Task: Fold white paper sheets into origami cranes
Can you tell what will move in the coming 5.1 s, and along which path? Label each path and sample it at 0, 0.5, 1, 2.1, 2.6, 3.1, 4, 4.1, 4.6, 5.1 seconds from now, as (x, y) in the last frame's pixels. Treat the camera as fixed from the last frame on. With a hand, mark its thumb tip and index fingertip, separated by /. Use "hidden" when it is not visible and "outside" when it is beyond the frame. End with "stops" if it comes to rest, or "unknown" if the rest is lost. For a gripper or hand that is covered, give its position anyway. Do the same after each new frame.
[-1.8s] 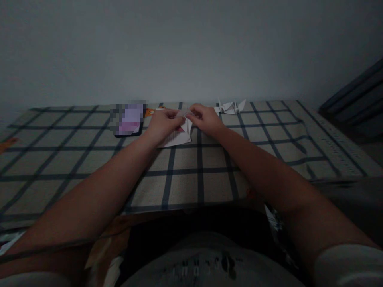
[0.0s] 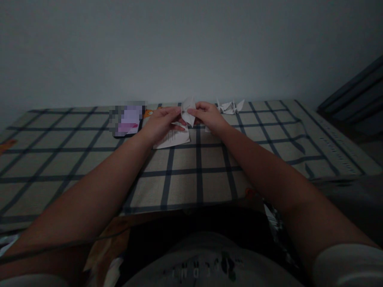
partly folded white paper crane: (188, 112) (187, 116) (185, 118) (186, 115) (186, 116) (186, 116) (188, 121) (188, 121) (188, 124) (188, 126)
left hand: (184, 106)/(185, 115) (187, 114)/(185, 117) (187, 115)/(180, 117) (184, 113)/(184, 114) (185, 114)/(183, 114) (185, 115)/(181, 117) (189, 121)/(183, 124) (189, 120)/(183, 123) (185, 117)/(185, 121) (187, 116)/(185, 121)

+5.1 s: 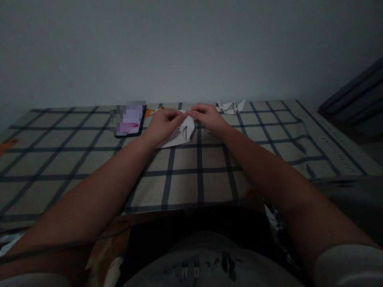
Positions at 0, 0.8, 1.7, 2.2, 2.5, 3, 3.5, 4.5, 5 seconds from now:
partly folded white paper crane: (189, 126) (187, 123) (189, 124) (188, 116) (182, 110) (187, 114) (189, 114) (192, 107) (193, 104)
left hand: (187, 115)/(186, 121) (184, 115)/(184, 120) (187, 113)/(186, 118) (186, 115)/(187, 108) (181, 107)/(178, 109) (185, 109)/(184, 111) (188, 113)/(183, 98) (191, 114)/(186, 99) (191, 116)/(187, 98)
right hand: (184, 111)/(190, 116) (184, 104)/(190, 115) (187, 105)/(191, 112) (190, 102)/(189, 106) (183, 110)/(182, 111) (182, 111)/(187, 113) (183, 109)/(188, 113) (185, 104)/(190, 110) (188, 101)/(191, 106)

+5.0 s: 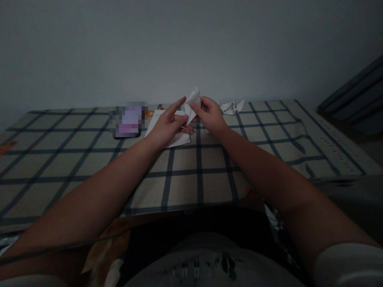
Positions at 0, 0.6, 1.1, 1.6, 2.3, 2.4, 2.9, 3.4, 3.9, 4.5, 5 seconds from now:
partly folded white paper crane: (192, 104) (193, 105) (190, 111) (185, 112) (183, 113) (182, 114) (182, 117) (183, 117) (183, 122) (186, 112) (185, 112)
left hand: (190, 116)/(186, 98) (192, 122)/(187, 99) (188, 123)/(184, 99) (184, 111)/(175, 93) (183, 109)/(171, 94) (183, 110)/(171, 94) (183, 107)/(180, 112) (183, 107)/(181, 115) (185, 108)/(182, 114) (186, 112)/(182, 122) (185, 111)/(180, 121)
right hand: (187, 102)/(191, 107) (188, 102)/(192, 107) (185, 108)/(191, 113) (185, 108)/(187, 107) (184, 111)/(189, 116) (184, 112)/(190, 117) (182, 116)/(189, 120) (180, 116)/(188, 121) (179, 119)/(187, 125) (181, 108)/(191, 117) (182, 108)/(190, 117)

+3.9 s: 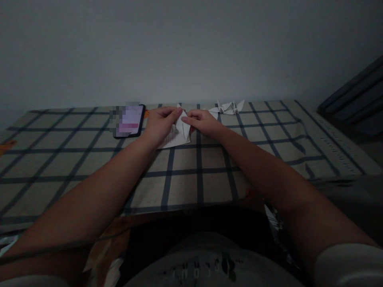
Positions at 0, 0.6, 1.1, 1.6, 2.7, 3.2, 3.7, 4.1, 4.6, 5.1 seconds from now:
partly folded white paper crane: (183, 122) (186, 112) (185, 112) (186, 113) (186, 114) (188, 115) (187, 116) (183, 111) stops
left hand: (185, 108)/(181, 114) (186, 112)/(181, 122) (185, 111)/(180, 121) (188, 114)/(179, 120) (188, 116)/(179, 121) (188, 113)/(183, 124) (188, 114)/(181, 126) (184, 111)/(178, 124) (184, 109)/(177, 121) (185, 109)/(178, 120)
right hand: (179, 118)/(187, 124) (181, 107)/(191, 117) (182, 108)/(190, 117) (184, 113)/(191, 118) (184, 113)/(192, 119) (183, 109)/(195, 115) (181, 109)/(192, 117) (181, 109)/(192, 118) (181, 114)/(192, 120) (179, 120)/(190, 127)

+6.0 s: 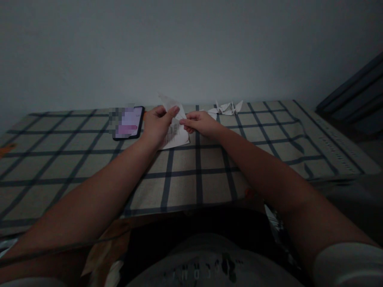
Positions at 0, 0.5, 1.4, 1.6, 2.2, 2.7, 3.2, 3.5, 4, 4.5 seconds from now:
partly folded white paper crane: (174, 110) (172, 107) (172, 108) (174, 110) (178, 113) (184, 110) (185, 110) (185, 110) (181, 109) (179, 107)
left hand: (182, 105)/(171, 116) (176, 102)/(165, 116) (176, 102)/(165, 116) (179, 104)/(168, 118) (183, 111)/(178, 117) (186, 113)/(180, 123) (185, 115)/(181, 122) (185, 115)/(180, 122) (181, 113)/(176, 121) (179, 111)/(172, 119)
right hand: (178, 121)/(185, 127) (178, 120)/(183, 126) (181, 114)/(186, 124) (179, 109)/(189, 123) (180, 123)/(184, 129) (181, 120)/(185, 124) (182, 118)/(187, 123) stops

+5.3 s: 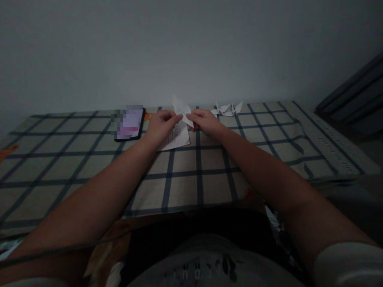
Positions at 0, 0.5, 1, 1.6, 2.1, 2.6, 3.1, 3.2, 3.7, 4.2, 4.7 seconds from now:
partly folded white paper crane: (183, 111) (181, 114) (178, 114) (175, 110) (182, 117) (186, 123) (184, 126) (184, 126) (182, 127) (184, 116) (183, 114)
left hand: (183, 117)/(176, 124) (184, 114)/(179, 121) (180, 112)/(174, 121) (174, 108)/(168, 118) (186, 117)/(181, 123) (185, 116)/(179, 123) (181, 112)/(177, 119) (180, 113)/(177, 117) (174, 111)/(172, 117) (183, 114)/(180, 118) (183, 111)/(180, 112)
right hand: (184, 115)/(191, 124) (182, 117)/(191, 127) (181, 123)/(186, 129) (181, 121)/(185, 128) (182, 114)/(190, 122) (183, 113)/(191, 121) (182, 118)/(190, 124) (182, 119)/(190, 124) (181, 121)/(188, 126) (184, 112)/(190, 117) (182, 109)/(188, 119)

